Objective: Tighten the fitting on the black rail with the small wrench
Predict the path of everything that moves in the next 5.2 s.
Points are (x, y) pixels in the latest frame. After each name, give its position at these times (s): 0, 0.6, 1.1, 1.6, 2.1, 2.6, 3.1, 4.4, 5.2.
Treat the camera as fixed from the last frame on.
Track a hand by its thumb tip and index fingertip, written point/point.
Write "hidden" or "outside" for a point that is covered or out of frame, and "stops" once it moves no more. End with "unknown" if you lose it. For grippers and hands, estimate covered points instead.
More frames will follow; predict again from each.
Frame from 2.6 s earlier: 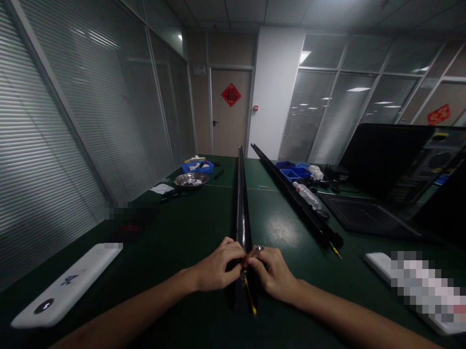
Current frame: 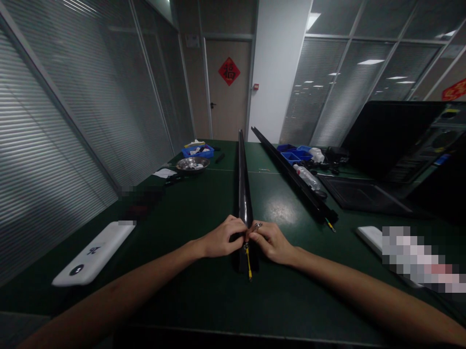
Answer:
right hand: (251, 235)/(248, 243) (251, 234)/(250, 244) (250, 234)/(252, 245) (251, 234)/(249, 242) (250, 233)/(252, 244) (252, 233)/(249, 240) (253, 232)/(253, 230) (253, 236)/(260, 236) (251, 233)/(257, 235)

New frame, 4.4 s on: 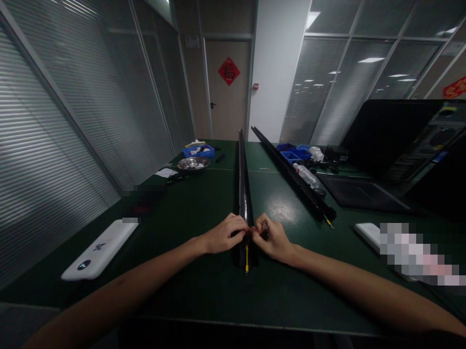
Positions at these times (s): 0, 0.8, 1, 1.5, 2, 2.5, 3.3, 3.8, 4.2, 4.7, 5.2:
right hand: (253, 233)/(260, 233) (251, 230)/(257, 232) (252, 231)/(254, 231) (265, 219)/(263, 220) (266, 216)/(263, 218) (264, 215)/(262, 219) (263, 216)/(257, 218) (262, 215)/(255, 218) (264, 214)/(259, 215) (261, 217)/(259, 217) (261, 217)/(257, 217)

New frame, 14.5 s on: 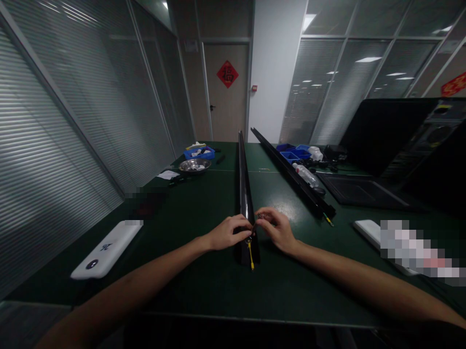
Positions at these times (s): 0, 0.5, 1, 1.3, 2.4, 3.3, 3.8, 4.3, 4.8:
right hand: (257, 221)/(256, 216) (255, 225)/(250, 228) (253, 231)/(252, 235) (259, 220)/(253, 227) (255, 226)/(252, 232) stops

